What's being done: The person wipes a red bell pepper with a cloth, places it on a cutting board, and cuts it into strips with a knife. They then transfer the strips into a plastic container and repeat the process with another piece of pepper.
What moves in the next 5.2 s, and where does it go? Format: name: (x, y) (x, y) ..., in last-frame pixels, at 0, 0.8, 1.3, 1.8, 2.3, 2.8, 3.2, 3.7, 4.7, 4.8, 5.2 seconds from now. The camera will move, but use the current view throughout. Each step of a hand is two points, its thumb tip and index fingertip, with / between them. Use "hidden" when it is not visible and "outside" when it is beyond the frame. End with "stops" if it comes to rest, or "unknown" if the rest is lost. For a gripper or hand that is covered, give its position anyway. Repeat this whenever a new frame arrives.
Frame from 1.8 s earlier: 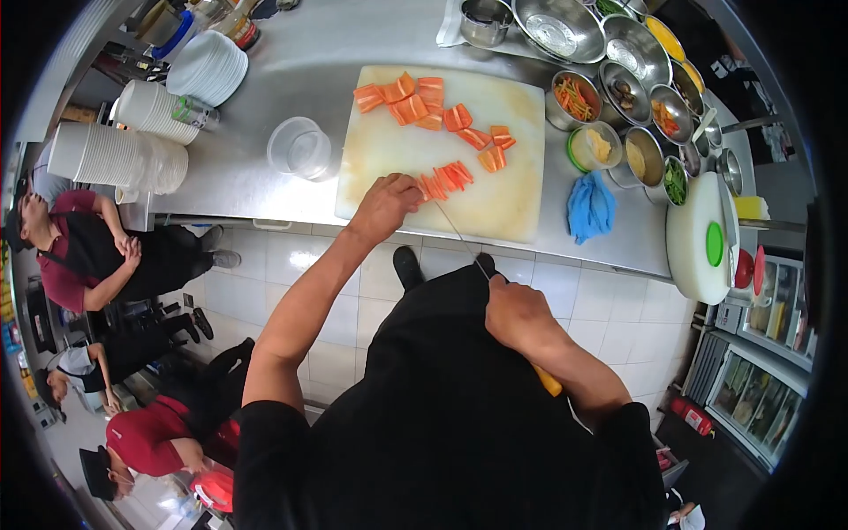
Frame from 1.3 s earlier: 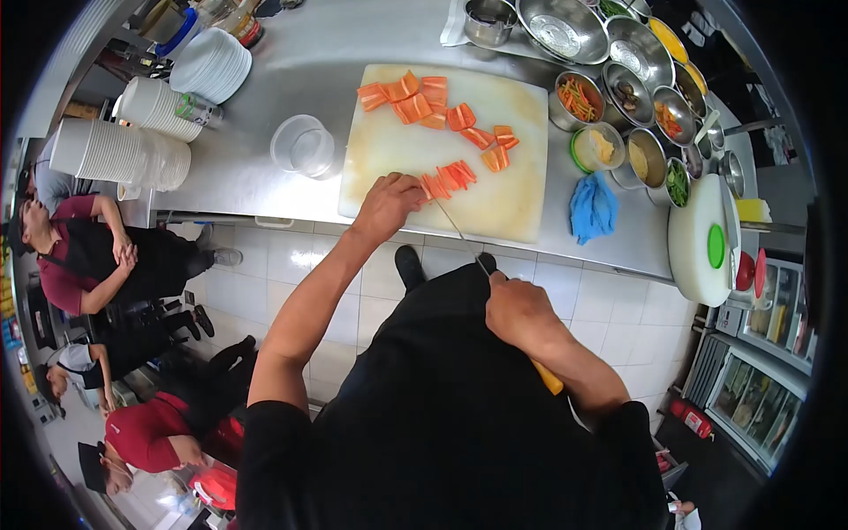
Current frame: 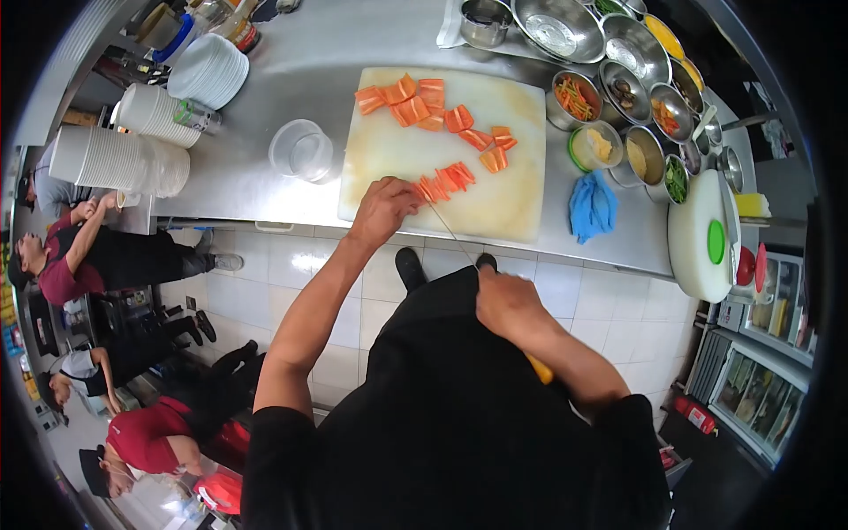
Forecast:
yellow-handled knife: (477, 266) (460, 251) (468, 263) (467, 270) (470, 274) (470, 274) (459, 261) (445, 256) (470, 243) stops
red bell pepper piece: (409, 110) (409, 110) (409, 110) (409, 110) (409, 110) (409, 110) (409, 110) (411, 111) (395, 192) (397, 191) (396, 179)
left hand: (411, 206)/(418, 200) (408, 205)/(415, 201) (409, 207)/(413, 201) (405, 206)/(410, 202) (403, 205)/(411, 201) (402, 207)/(408, 202) (405, 206)/(408, 201) (383, 132)/(396, 116) (359, 187)/(373, 168) (357, 198)/(379, 177) (397, 198)/(399, 177)
right hand: (482, 287)/(488, 274) (467, 266)/(469, 259) (473, 281)/(476, 274) (478, 287)/(480, 283) (484, 294)/(484, 287) (479, 291)/(481, 287) (464, 277)/(468, 271) (454, 269)/(455, 253) (478, 255)/(482, 242) stops

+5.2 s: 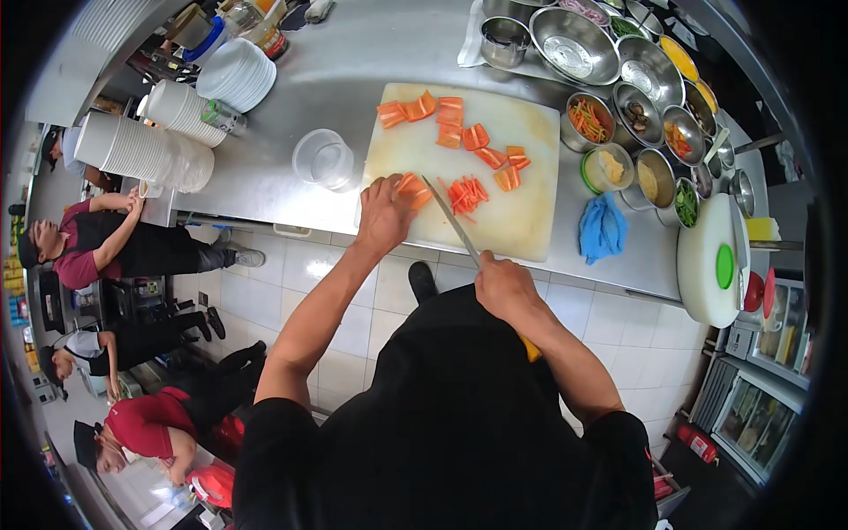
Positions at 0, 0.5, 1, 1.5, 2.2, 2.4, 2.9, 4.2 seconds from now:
yellow-handled knife: (478, 260) (480, 257) (466, 257) (460, 254) (480, 280) (465, 259) (470, 263) (482, 279)
left hand: (412, 211)/(414, 191) (399, 199)/(417, 193) (407, 204)/(417, 206) (405, 206)/(418, 209) stops
right hand: (483, 273)/(490, 263) (485, 271)/(491, 259) (473, 273)/(474, 264) (457, 265)/(462, 261) (483, 294)/(488, 290) (467, 270)/(471, 265) (473, 278)/(478, 274) (489, 300)/(491, 291)

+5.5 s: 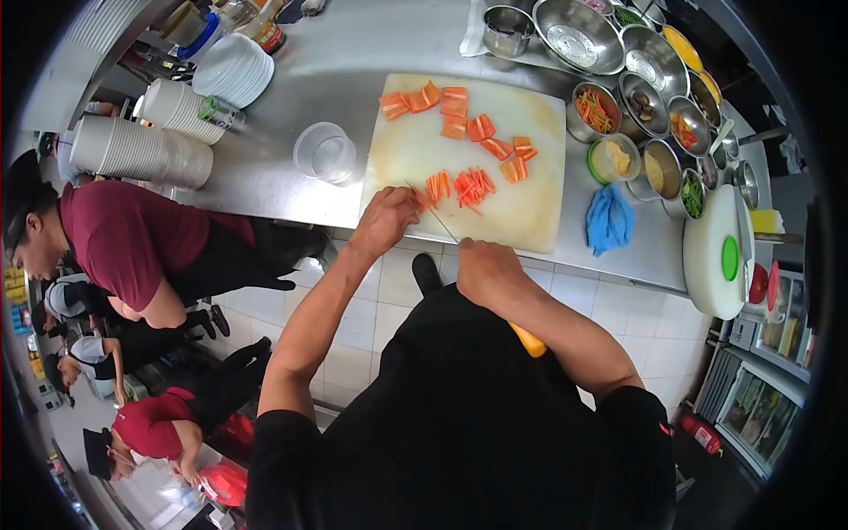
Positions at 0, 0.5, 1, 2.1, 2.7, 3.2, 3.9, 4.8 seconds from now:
yellow-handled knife: (464, 248) (482, 265) (490, 278) (454, 249) (460, 257) (467, 265) (463, 265) (456, 260)
right hand: (466, 260)/(471, 254) (488, 285)/(493, 279) (498, 291)/(502, 284) (456, 266)/(459, 259) (465, 273)/(469, 265) (473, 279)/(475, 273) (468, 284)/(472, 283) (461, 275)/(464, 269)

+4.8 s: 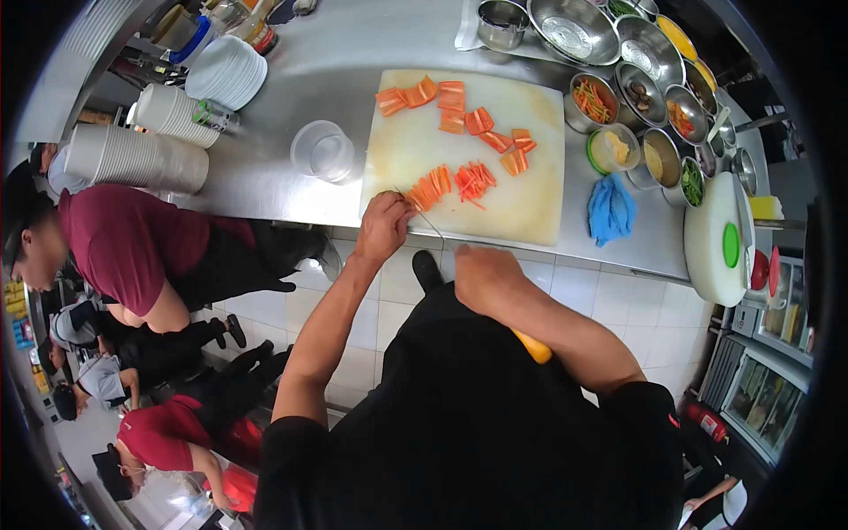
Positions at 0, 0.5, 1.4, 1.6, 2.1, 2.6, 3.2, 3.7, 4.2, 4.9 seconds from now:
yellow-handled knife: (460, 254) (464, 260) (483, 282) (468, 265) (476, 273) (505, 282) (550, 237) (502, 241) (415, 191) (504, 236)
bunch of red pepper strips: (474, 182) (474, 182) (474, 182) (474, 182) (474, 182) (474, 182) (484, 176) (447, 171) (333, 150) (326, 150)
right hand: (466, 270)/(468, 264) (473, 275)/(475, 270) (497, 302)/(500, 297) (473, 282)/(480, 273) (491, 292)/(493, 286) (514, 294)/(518, 285) (555, 243)/(547, 243) (501, 242)/(494, 241) (403, 183)/(411, 188) (508, 244)/(513, 241)

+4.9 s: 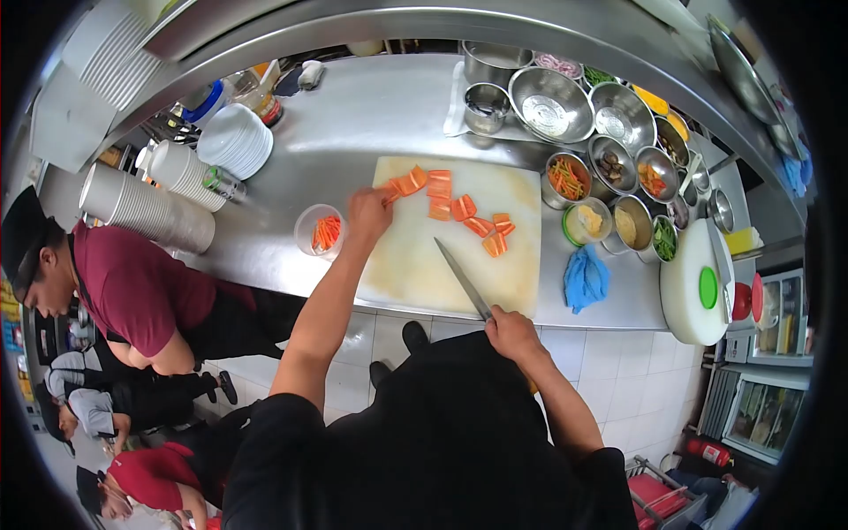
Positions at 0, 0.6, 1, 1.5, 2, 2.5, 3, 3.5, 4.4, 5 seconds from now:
yellow-handled knife: (485, 313) (492, 313) (494, 315) (497, 317) (495, 314) (487, 309) (508, 338) (508, 341) (505, 343) (500, 337)
red bell pepper piece: (388, 191) (418, 253) (439, 254) (451, 267) stops
left hand: (387, 201)/(393, 193) (394, 256)/(414, 242) (417, 264)/(438, 259) (430, 271)/(447, 272) (435, 276)/(451, 275) (442, 275)/(449, 275) (443, 275)/(451, 274) (441, 276)/(452, 273) (439, 281)/(448, 274) (434, 291)/(445, 280)
right hand: (489, 320)/(493, 316) (495, 319)/(499, 308) (495, 318)/(499, 308) (498, 322)/(504, 314) (502, 323)/(503, 313) (486, 321)/(490, 315) (512, 352)/(515, 344) (513, 357)/(515, 351) (513, 363)/(516, 358) (505, 353)/(509, 347)

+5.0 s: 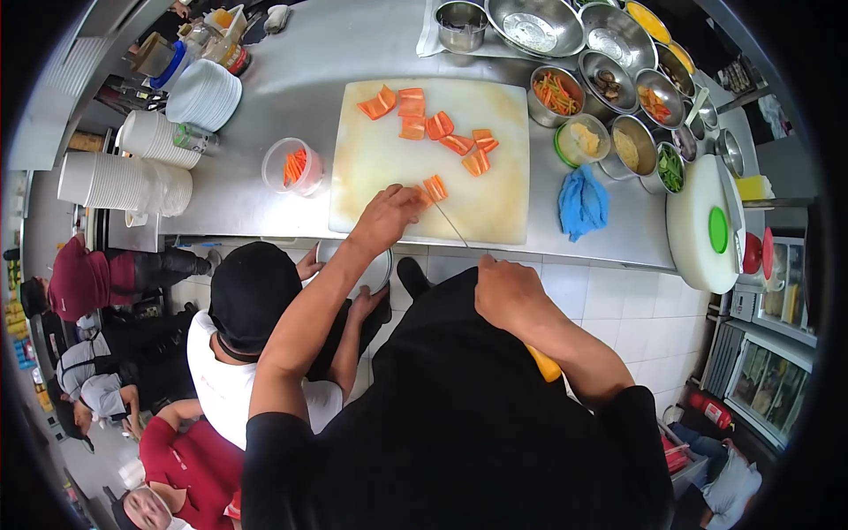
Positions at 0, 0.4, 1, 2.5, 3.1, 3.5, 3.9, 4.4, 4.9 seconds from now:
yellow-handled knife: (481, 264) (455, 241) (457, 248) (468, 263) (480, 284) (475, 279) (458, 265) (466, 275) (471, 284)
left hand: (410, 216)/(421, 204) (412, 213)/(420, 205) (412, 215)/(420, 205) (410, 219)/(413, 208) (410, 219)/(410, 210) stops
right hand: (488, 282)/(493, 276) (460, 257)/(463, 249) (464, 265)/(469, 257) (474, 285)/(478, 276) (487, 304)/(494, 292) (478, 295)/(483, 286) (465, 285)/(470, 277) (472, 294)/(478, 288) (477, 300)/(482, 294)

